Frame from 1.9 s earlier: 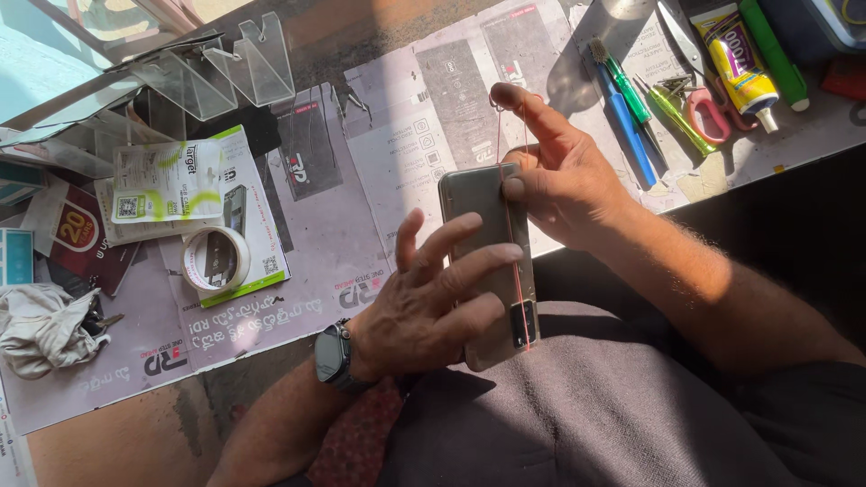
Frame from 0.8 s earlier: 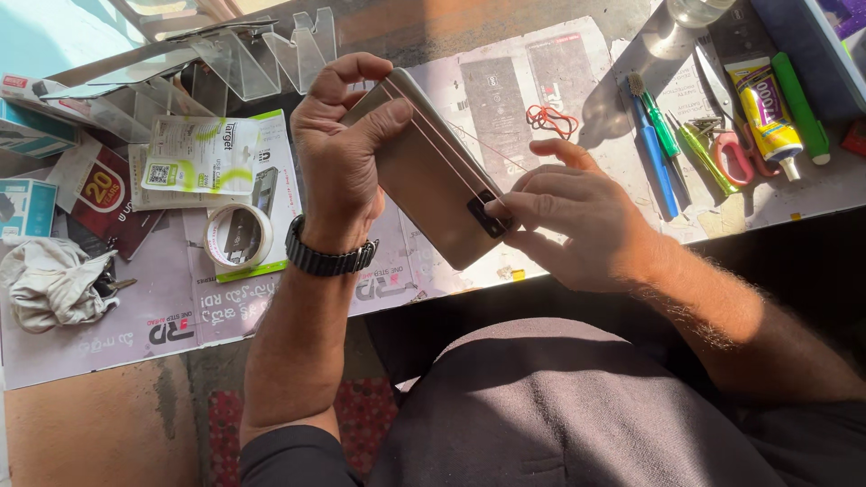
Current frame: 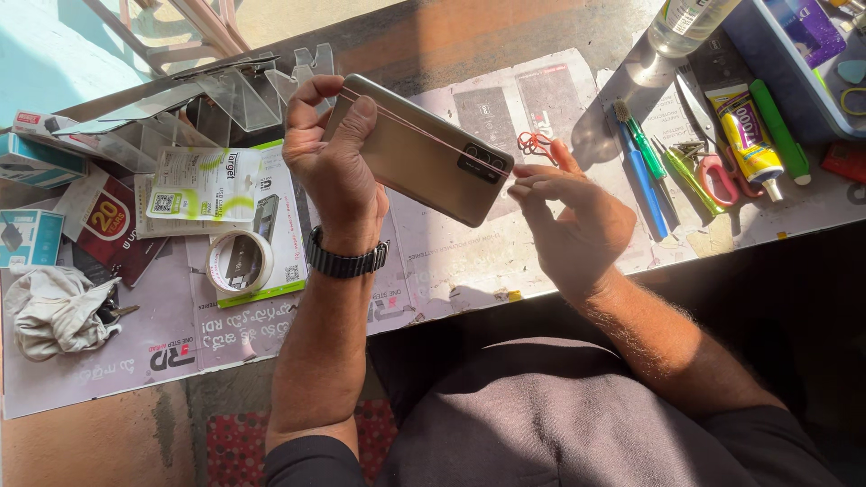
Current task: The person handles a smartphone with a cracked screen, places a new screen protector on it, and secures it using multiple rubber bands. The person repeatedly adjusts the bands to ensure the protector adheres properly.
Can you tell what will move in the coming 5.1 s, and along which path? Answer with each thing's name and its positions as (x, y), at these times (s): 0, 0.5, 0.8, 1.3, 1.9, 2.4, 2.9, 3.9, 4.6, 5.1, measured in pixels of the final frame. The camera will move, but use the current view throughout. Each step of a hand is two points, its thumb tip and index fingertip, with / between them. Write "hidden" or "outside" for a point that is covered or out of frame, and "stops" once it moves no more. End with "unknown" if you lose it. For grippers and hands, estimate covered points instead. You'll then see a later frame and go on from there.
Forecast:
smartphone with cracked screen: (418, 153) (442, 167) (441, 165) (446, 166) (452, 190) (451, 162) (457, 167) (446, 152) (450, 152) (476, 143)
red rubber band: (425, 133) (448, 151) (443, 150) (449, 152) (452, 192) (470, 158) (472, 167) (463, 144) (464, 143) (478, 126)
red rubber band: (533, 143) (533, 143) (533, 143) (533, 143) (536, 145) (538, 145) (521, 165) stops
red rubber band: (544, 146) (544, 146) (544, 146) (544, 146) (547, 148) (548, 149) (535, 161) (547, 166) stops
left hand: (365, 104)/(337, 82) (400, 124)/(374, 99) (400, 119)/(377, 110) (403, 111)/(394, 113) (455, 167)/(501, 193) (454, 149)/(450, 121) (472, 152)/(472, 151) (442, 140)/(418, 91) (445, 138)/(419, 90) (474, 141)/(430, 78)
right hand: (518, 182)/(537, 180) (522, 203)/(521, 165) (517, 202)/(515, 175) (519, 189)/(519, 164) (476, 132)/(467, 118) (567, 146)/(565, 123) (554, 142)/(556, 112) (490, 221)/(487, 172) (500, 220)/(495, 172) (525, 144)/(513, 120)

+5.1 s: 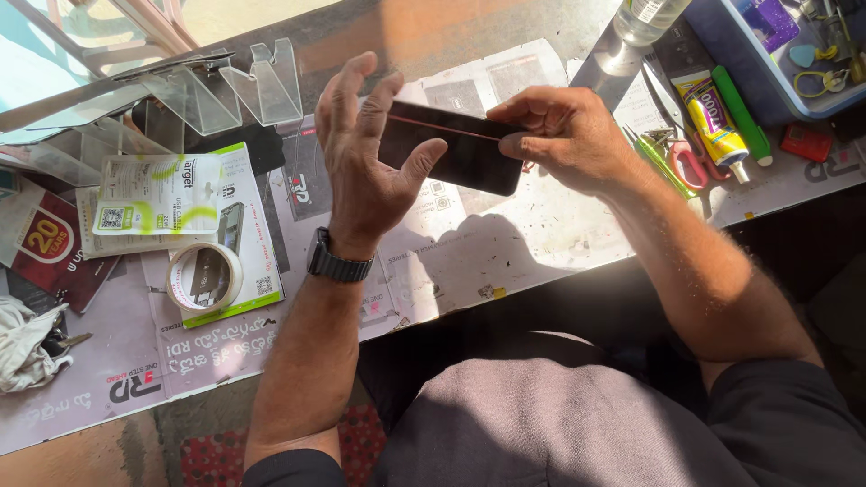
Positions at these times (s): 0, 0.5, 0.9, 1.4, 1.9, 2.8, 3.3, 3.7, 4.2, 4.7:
smartphone with cracked screen: (449, 147) (421, 173) (426, 174) (453, 183) (445, 210) stops
red rubber band: (449, 130) (402, 169) (407, 173) (448, 166) (415, 238) stops
red rubber band: (495, 172) (495, 172) (524, 174) (487, 179) (489, 156) (480, 159) (481, 171) (465, 172) (455, 154) (457, 160)
red rubber band: (518, 166) (518, 166) (529, 167) (501, 170) (509, 152) (486, 173) (481, 187) (476, 181) (471, 174) hidden
left hand: (444, 144)/(395, 80) (421, 156)/(416, 137) (421, 159)/(436, 141) (485, 203)/(477, 165) (454, 164)/(453, 166) (449, 182)/(453, 172) (459, 181)/(448, 158) (466, 168)/(459, 170) (448, 155)/(437, 162) (461, 166)/(453, 168)
right hand: (495, 144)/(482, 120) (517, 145)/(525, 122) (546, 153)/(526, 129) (520, 148)/(504, 122) (552, 133)/(543, 137) (485, 169)/(481, 154) (488, 173)/(480, 163) (476, 182)/(467, 177) (473, 172)/(468, 170) (471, 174)/(463, 167)

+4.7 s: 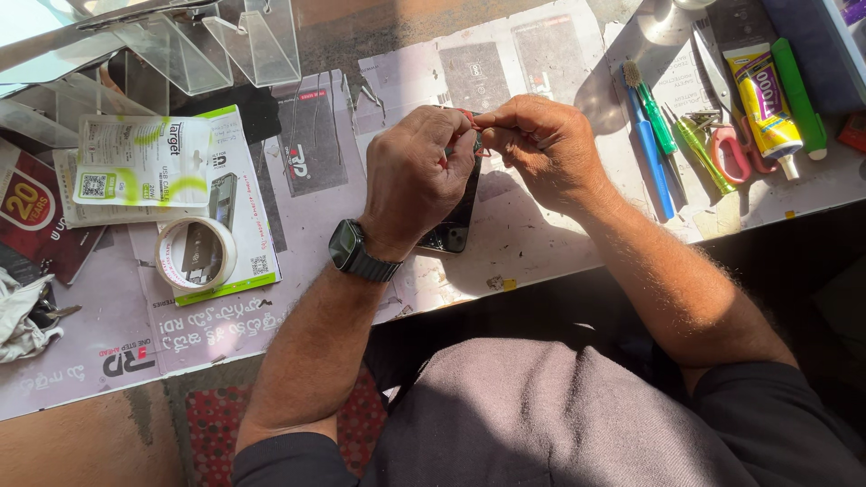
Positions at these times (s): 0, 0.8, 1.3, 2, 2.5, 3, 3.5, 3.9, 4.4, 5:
smartphone with cracked screen: (461, 200) (461, 200) (461, 200) (461, 200) (461, 200) (461, 200) (445, 187) (452, 193) (470, 231) (458, 238)
red rubber band: (420, 218) (420, 218) (420, 218) (420, 218) (420, 218) (420, 218) (430, 147) (429, 176) (446, 222) (439, 233)
red rubber band: (472, 124) (474, 135) (479, 142) (455, 119) (480, 147) (473, 152) (494, 131) (512, 112) (490, 113) (471, 129)
red rubber band: hidden hidden (482, 153) (550, 127) stops
left hand: (476, 129)/(466, 132) (469, 139)/(466, 142) (468, 141)/(468, 150) (445, 130)/(449, 137) (458, 150)/(460, 153) (456, 133)/(452, 151) (453, 141)/(421, 129) (453, 126)/(449, 107) (466, 159)/(458, 92) (469, 159)/(468, 105)
right hand: (486, 138)/(478, 129) (474, 141)/(481, 125) (493, 135)/(494, 131) (559, 137)/(559, 127) (504, 134)/(496, 89) (481, 160)/(503, 151) (448, 173)/(488, 153) (492, 135)/(503, 105) (472, 148)/(483, 95) (460, 158)/(464, 130)

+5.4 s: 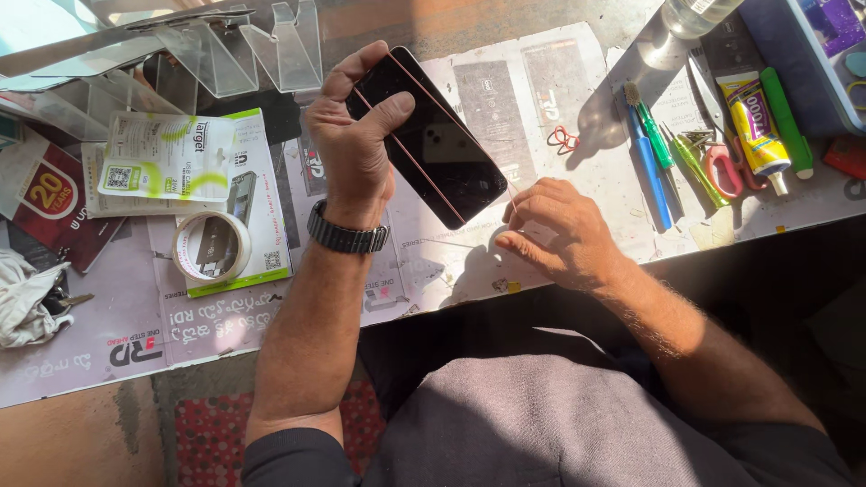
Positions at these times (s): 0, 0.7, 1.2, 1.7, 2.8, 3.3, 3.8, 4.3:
smartphone with cracked screen: (428, 138) (429, 144) (405, 135) (397, 122) (524, 241) (479, 161) (456, 128) (445, 124)
red rubber band: (413, 162) (419, 170) (395, 164) (384, 165) (563, 259) (484, 194) (460, 165) (450, 157)
red rubber band: (453, 124) (478, 196) (484, 208) (494, 216) (552, 169) (491, 144) (478, 119) (461, 111)
left hand: (410, 102)/(380, 51) (405, 102)/(388, 62) (376, 92)/(354, 55) (346, 95)/(318, 43) (541, 207)/(548, 133) (457, 92)/(444, 58) (408, 67)/(387, 46) (390, 57)/(370, 36)
right hand: (496, 248)/(511, 235) (534, 319)/(556, 306) (579, 376)/(580, 353) (698, 315)/(618, 273) (554, 211)/(557, 109) (539, 247)/(512, 179) (534, 188)/(545, 192) (532, 184)/(567, 174)

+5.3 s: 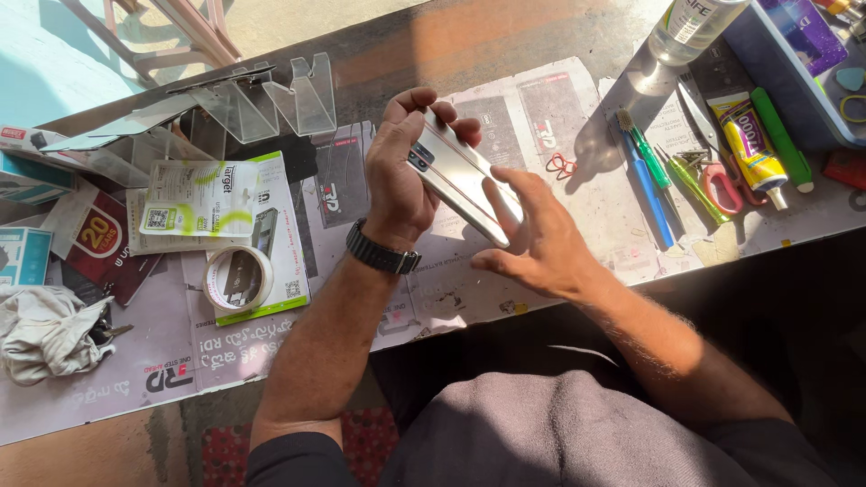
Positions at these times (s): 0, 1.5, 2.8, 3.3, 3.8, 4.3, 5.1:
smartphone with cracked screen: (463, 177) (480, 180) (433, 158) (477, 176) (496, 184) (500, 168) (526, 169)
red rubber band: (453, 189) (477, 183) (421, 160) (457, 180) (502, 133) (498, 116) (530, 143)
red rubber band: (471, 164) (485, 180) (451, 156) (493, 173) (500, 228) (519, 159) (513, 203)
red rubber band: (560, 166) (560, 166) (560, 166) (536, 168) (511, 170) (510, 174) (595, 131)
left hand: (415, 110)/(432, 88) (432, 125)/(452, 114) (390, 118)/(449, 123) (467, 154)/(467, 115) (518, 182)/(512, 174) (507, 166)/(510, 160) (502, 180)/(516, 140)
right hand: (479, 259)/(502, 175) (503, 246)/(478, 170) outside (555, 165)/(550, 158) (523, 165)/(537, 132) (524, 181)/(513, 193) (550, 177)/(583, 99)

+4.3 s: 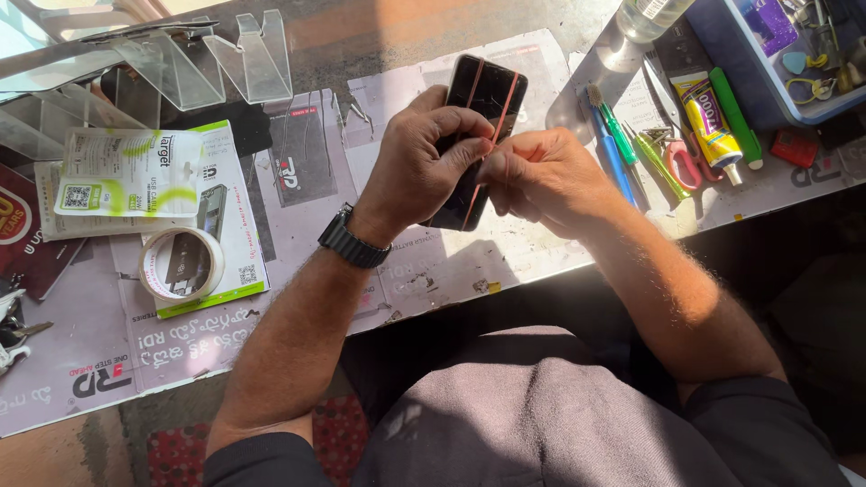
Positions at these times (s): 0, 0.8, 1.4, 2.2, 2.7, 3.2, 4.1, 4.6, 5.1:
smartphone with cracked screen: (476, 142) (503, 143) (509, 144) (505, 112) (544, 263) (510, 187) (476, 114) (455, 110) (446, 119)
red rubber band: (475, 85) (508, 115) (515, 126) (503, 94) (554, 242) (526, 147) (453, 79) (439, 78) (443, 88)
red rubber band: (497, 133) (490, 180) (506, 173) (522, 130) (546, 285) (530, 196) (497, 115) (472, 114) (460, 85)
red rubber band: (487, 149) (576, 103) (505, 150) (512, 165) (536, 253) (509, 185) (487, 167) (448, 127) (443, 142)
left hand: (483, 140)/(487, 133) (479, 155)/(493, 113) (476, 152)/(477, 100) (470, 143)/(466, 95) (527, 251)/(531, 187) (489, 185)/(478, 166) (437, 131)/(439, 82) (432, 115)/(436, 83) (461, 130)/(465, 102)
right hand: (502, 156)/(490, 169) (529, 152)/(565, 68) (559, 214)/(528, 219) (723, 223)/(586, 192) (597, 267)/(533, 183) (670, 292)/(551, 225) (644, 246)/(575, 215) (587, 212)/(614, 165) (462, 189)/(465, 138)

